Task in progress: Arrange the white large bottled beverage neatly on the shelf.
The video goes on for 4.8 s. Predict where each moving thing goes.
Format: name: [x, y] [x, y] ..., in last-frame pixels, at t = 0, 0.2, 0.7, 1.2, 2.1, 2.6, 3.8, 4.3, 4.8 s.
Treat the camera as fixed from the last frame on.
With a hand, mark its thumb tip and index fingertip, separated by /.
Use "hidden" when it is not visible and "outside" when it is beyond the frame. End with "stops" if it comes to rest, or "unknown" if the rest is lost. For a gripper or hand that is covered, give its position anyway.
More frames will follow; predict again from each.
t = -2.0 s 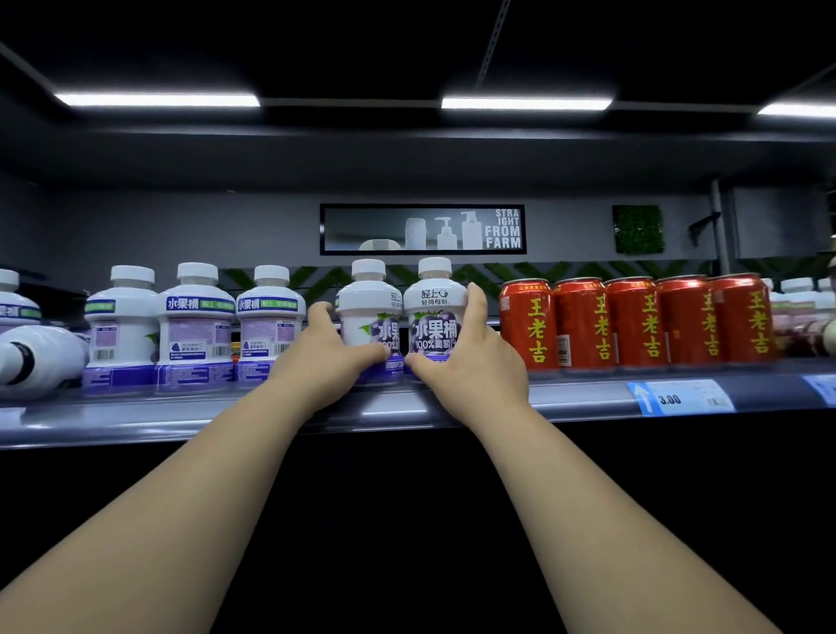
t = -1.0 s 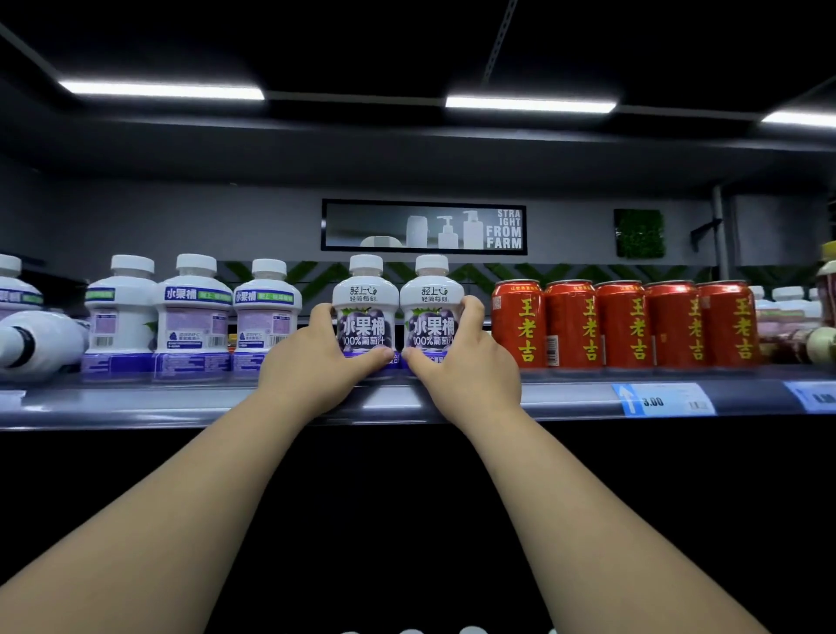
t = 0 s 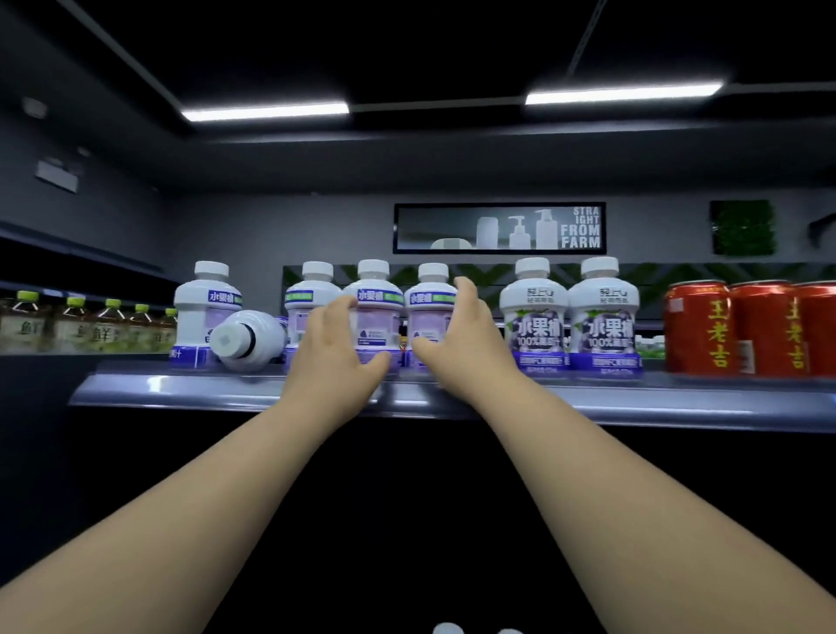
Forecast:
white juice bottle with purple label: [432, 315] [435, 317] [436, 315] [438, 315] [443, 315] [455, 315] [473, 316] stops
white juice bottle with purple label: [374, 315] [376, 316] [377, 314] [378, 315] [381, 314] [394, 316] [411, 316] stops
left hand: [385, 353]/[352, 298] [394, 353]/[357, 289] [397, 330]/[344, 273] [392, 334]/[337, 277] [405, 341]/[346, 301] [415, 345]/[369, 318] [425, 338]/[389, 329] [427, 349]/[389, 329] [310, 346]/[292, 290]
right hand: [414, 337]/[460, 273] [413, 343]/[479, 285] [411, 345]/[478, 280] [407, 343]/[483, 280] [404, 344]/[480, 276] [426, 344]/[495, 292] [445, 338]/[506, 316] [457, 357]/[500, 309] [335, 358]/[359, 306]

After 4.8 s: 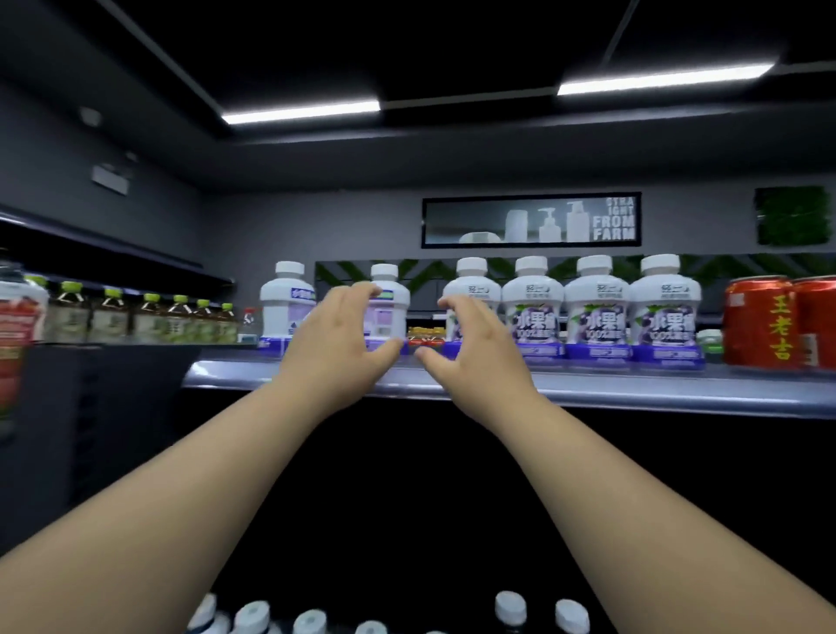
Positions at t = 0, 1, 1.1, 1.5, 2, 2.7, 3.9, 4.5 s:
white juice bottle with purple label: [333, 326] [334, 315] [333, 307] stops
left hand: [398, 335]/[378, 286] [335, 307]/[327, 283] [332, 279]/[322, 261] [360, 286]/[327, 243] [359, 307]/[323, 241] [342, 320]/[309, 274] [347, 322]/[301, 274] [347, 325]/[303, 277]
right hand: [419, 346]/[437, 300] [368, 325]/[426, 272] [370, 324]/[429, 270] [376, 324]/[426, 275] [372, 323]/[425, 276] [357, 327]/[424, 269] [363, 336]/[422, 271] [362, 333]/[423, 269]

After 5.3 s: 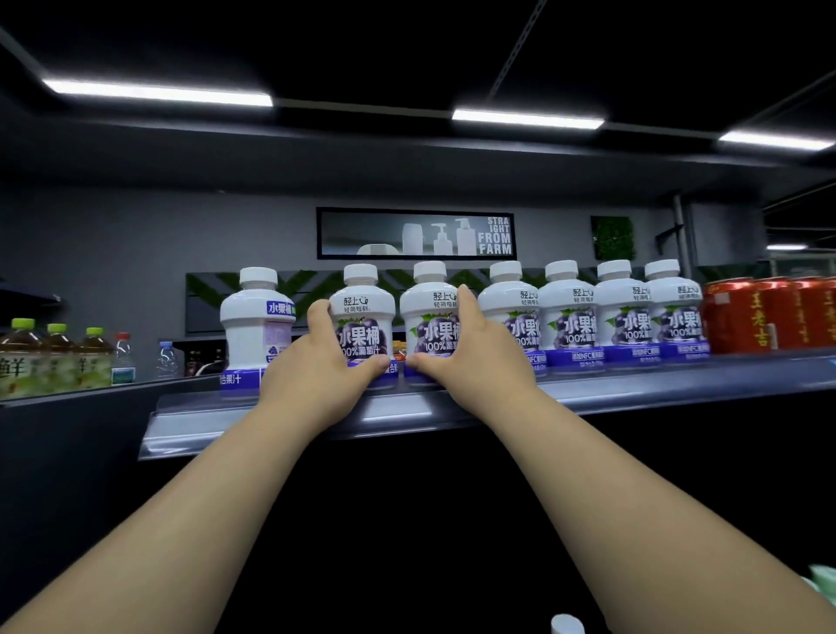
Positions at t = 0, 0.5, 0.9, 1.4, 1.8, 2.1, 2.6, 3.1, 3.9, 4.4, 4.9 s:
white juice bottle with purple label: [432, 323] [448, 322] stops
white juice bottle with purple label: [362, 327] [384, 324] stops
white juice bottle with purple label: [257, 331] [257, 331] [257, 331] [259, 330] [250, 329] [270, 328] [283, 328] [317, 328] stops
left hand: [384, 351]/[324, 300] [412, 356]/[351, 299] [331, 352]/[283, 289] [278, 352]/[213, 295] [297, 344]/[237, 329] [286, 345]/[264, 341] [308, 358]/[265, 345] [349, 352]/[291, 337] [341, 351]/[280, 317] [381, 388]/[385, 339] [517, 404]/[492, 348]
right hand: [408, 356]/[464, 286] [448, 347]/[473, 298] [361, 371]/[385, 313] [253, 365]/[300, 284] [249, 386]/[313, 282] [254, 368]/[317, 294] [302, 361]/[325, 303] [362, 355]/[403, 282] [381, 361]/[429, 293] [392, 364]/[425, 301] [557, 393]/[577, 319]

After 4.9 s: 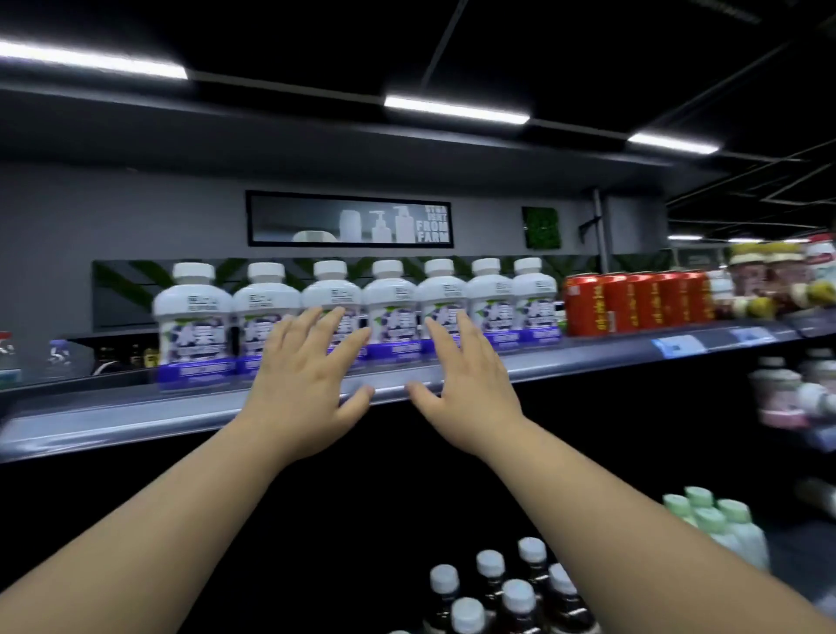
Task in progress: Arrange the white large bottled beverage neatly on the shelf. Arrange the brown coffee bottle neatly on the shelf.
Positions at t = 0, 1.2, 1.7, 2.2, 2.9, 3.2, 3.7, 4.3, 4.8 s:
brown Costa coffee bottle with yellow cap: [750, 307] [750, 307] [750, 307] [753, 306] [759, 279] [737, 278] [714, 284] [721, 283] [724, 283]
left hand: [367, 388]/[357, 340] [823, 339]/[800, 316] [825, 318]/[801, 297] [772, 320]/[761, 289] [779, 249]/[767, 251] [767, 259]/[739, 253] [741, 299]/[708, 269] [743, 302]/[716, 261] [744, 298]/[718, 262]
right hand: [406, 377]/[428, 312] outside/[832, 312] outside/[834, 308] [801, 319]/[791, 293] [791, 308]/[783, 281] [776, 306]/[776, 263] [747, 301]/[752, 261] [744, 303]/[757, 266] [749, 301]/[748, 269]

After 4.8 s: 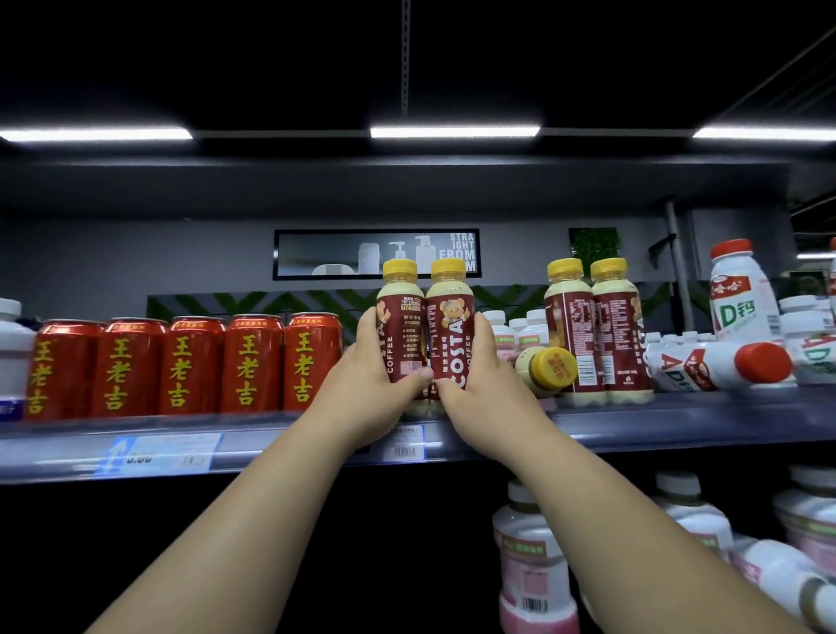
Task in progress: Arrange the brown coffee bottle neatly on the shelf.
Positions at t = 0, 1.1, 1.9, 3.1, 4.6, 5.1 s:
brown Costa coffee bottle with yellow cap: [543, 370] [543, 370] [544, 370] [494, 336] stops
left hand: [427, 367]/[384, 298] [431, 361]/[394, 285] [505, 364]/[478, 314] [466, 370]/[407, 286] [617, 357]/[548, 295] [628, 364]/[558, 299]
right hand: [438, 372]/[473, 310] [429, 375]/[463, 295] [531, 390]/[556, 362] [484, 360]/[527, 304] [618, 356]/[642, 306] [631, 356]/[655, 302]

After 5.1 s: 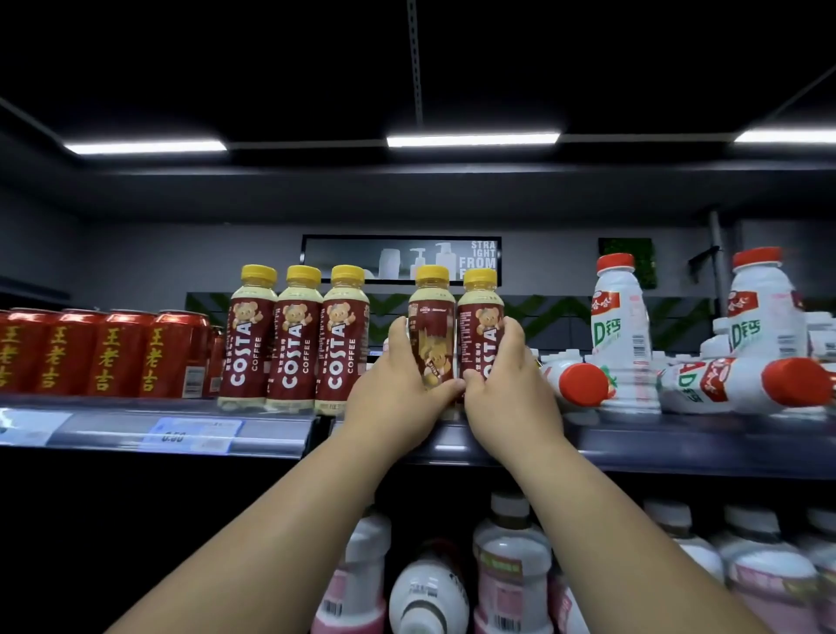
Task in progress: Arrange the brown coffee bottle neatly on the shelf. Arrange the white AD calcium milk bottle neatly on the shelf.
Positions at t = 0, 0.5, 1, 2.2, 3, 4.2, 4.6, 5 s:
brown Costa coffee bottle with yellow cap: [432, 339] [418, 339] [411, 341] [389, 340] stops
brown Costa coffee bottle with yellow cap: [481, 340] [480, 342] [480, 342] [480, 342] [448, 341] [439, 339] stops
white AD calcium milk bottle with red cap: [572, 383] [572, 383] [572, 383] [572, 383] [572, 383] [572, 383] [570, 386] [569, 351]
left hand: [461, 376]/[402, 308] [403, 379]/[389, 309] [318, 380]/[304, 314] [367, 369]/[372, 306] [390, 381]/[381, 307] [539, 423]/[532, 345] [578, 411]/[582, 357] [592, 332]/[579, 305]
right hand: [471, 368]/[506, 314] [410, 359]/[435, 307] [391, 369]/[432, 287] [390, 357]/[419, 309] [429, 374]/[463, 315] [573, 376]/[601, 321] [633, 434]/[636, 369] [585, 393]/[592, 330]

